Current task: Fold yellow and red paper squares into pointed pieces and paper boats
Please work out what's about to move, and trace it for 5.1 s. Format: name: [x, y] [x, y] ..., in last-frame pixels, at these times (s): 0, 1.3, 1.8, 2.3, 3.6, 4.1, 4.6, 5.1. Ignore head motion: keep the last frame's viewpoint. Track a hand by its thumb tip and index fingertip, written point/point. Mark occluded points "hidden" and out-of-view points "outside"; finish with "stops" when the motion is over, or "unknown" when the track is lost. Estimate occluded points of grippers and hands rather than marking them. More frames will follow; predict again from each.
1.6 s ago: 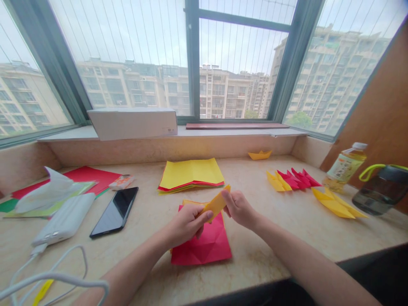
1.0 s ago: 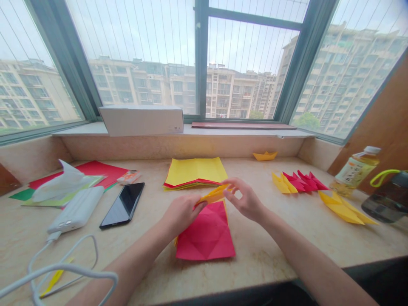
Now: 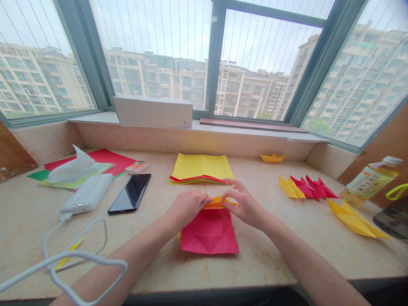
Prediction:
yellow paper boat: [217, 202] [218, 204] [217, 200] [290, 211] [318, 209] [333, 219] stops
creased red paper square: [210, 232] [210, 232] [210, 232] [210, 232] [210, 232] [207, 230] [207, 227] [197, 261]
left hand: [210, 199]/[204, 207] [216, 206]/[218, 208] [212, 200]/[214, 205] [208, 194]/[210, 194] [204, 196]/[207, 198] [209, 210]/[211, 213] [207, 202]/[213, 199] [204, 189]/[203, 182]
right hand: [226, 203]/[222, 202] [220, 205]/[217, 206] [217, 202]/[217, 203] [297, 210]/[293, 211] [310, 203]/[307, 203] [210, 182]/[211, 175] [212, 176]/[208, 176] [210, 172]/[207, 170]

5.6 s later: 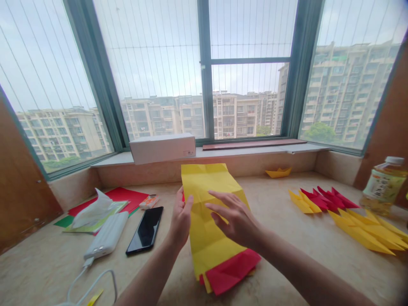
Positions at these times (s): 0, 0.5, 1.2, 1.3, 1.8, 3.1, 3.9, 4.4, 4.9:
creased yellow paper sheet: [210, 217] [235, 234] [235, 242] [234, 242] [235, 241] [226, 203] [231, 197] [232, 206] [231, 217]
left hand: [193, 195]/[190, 183] [211, 206]/[204, 192] [214, 207]/[207, 197] [214, 207]/[208, 197] [200, 197]/[215, 198] [207, 201]/[204, 193] [208, 202]/[211, 192] [217, 212]/[214, 199] [202, 198]/[199, 188]
right hand: [217, 212]/[207, 205] [250, 197]/[245, 188] [252, 201]/[250, 196] [252, 204]/[250, 198] [254, 211]/[254, 210] [252, 200]/[249, 182] [256, 194]/[249, 194] [275, 187]/[257, 196] [253, 196]/[250, 188]

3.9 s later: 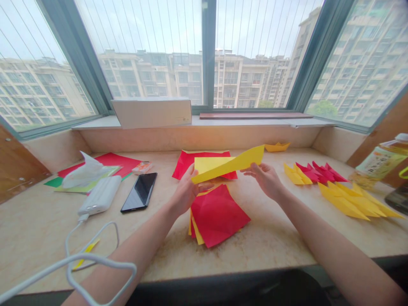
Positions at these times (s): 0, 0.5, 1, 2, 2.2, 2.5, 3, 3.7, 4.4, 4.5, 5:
creased yellow paper sheet: [224, 167] [225, 175] [223, 185] [228, 189] [228, 189] [230, 191] [224, 182] [222, 176] [223, 187] [223, 187] [226, 182]
left hand: [200, 170]/[204, 161] [209, 180]/[207, 168] [194, 166]/[192, 156] [201, 175]/[198, 171] [195, 169]/[200, 168] [200, 172]/[204, 170] [200, 171]/[196, 165] [207, 175]/[206, 169] [211, 187]/[217, 174] [209, 189]/[218, 175] [208, 175]/[210, 173]
right hand: [251, 165]/[243, 164] [272, 158]/[252, 167] [248, 167]/[245, 159] [248, 176]/[245, 171] [246, 175]/[246, 173] [246, 176]/[246, 173] [246, 169]/[236, 164] [239, 176]/[237, 167] [239, 181]/[230, 171] [237, 181]/[229, 173] [246, 165]/[238, 165]

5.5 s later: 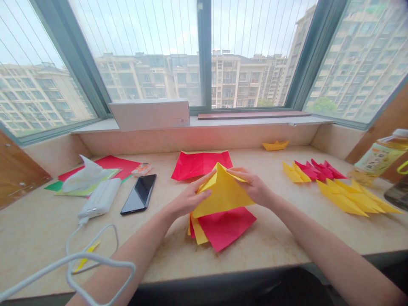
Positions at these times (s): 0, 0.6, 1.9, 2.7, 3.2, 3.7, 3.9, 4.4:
creased yellow paper sheet: [222, 192] [221, 195] [206, 207] [208, 212] [208, 208] [215, 210] [218, 211] [211, 212]
left hand: [213, 190]/[216, 173] [216, 189]/[220, 178] [210, 199]/[216, 188] [211, 203]/[220, 195] unknown
right hand: [235, 181]/[225, 173] [231, 187]/[222, 179] [224, 215]/[213, 205] [217, 222]/[212, 219] [215, 218]/[209, 219] [225, 204]/[220, 205] [225, 205]/[216, 206] [224, 207]/[215, 208]

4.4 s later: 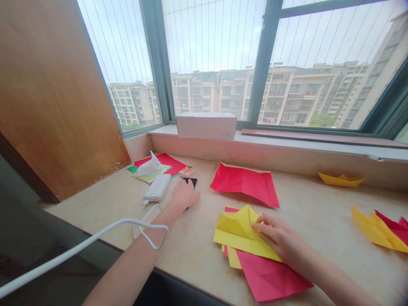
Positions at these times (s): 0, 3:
creased yellow paper sheet: [245, 231] [258, 220]
left hand: [197, 191]/[190, 183] [247, 213]/[253, 201]

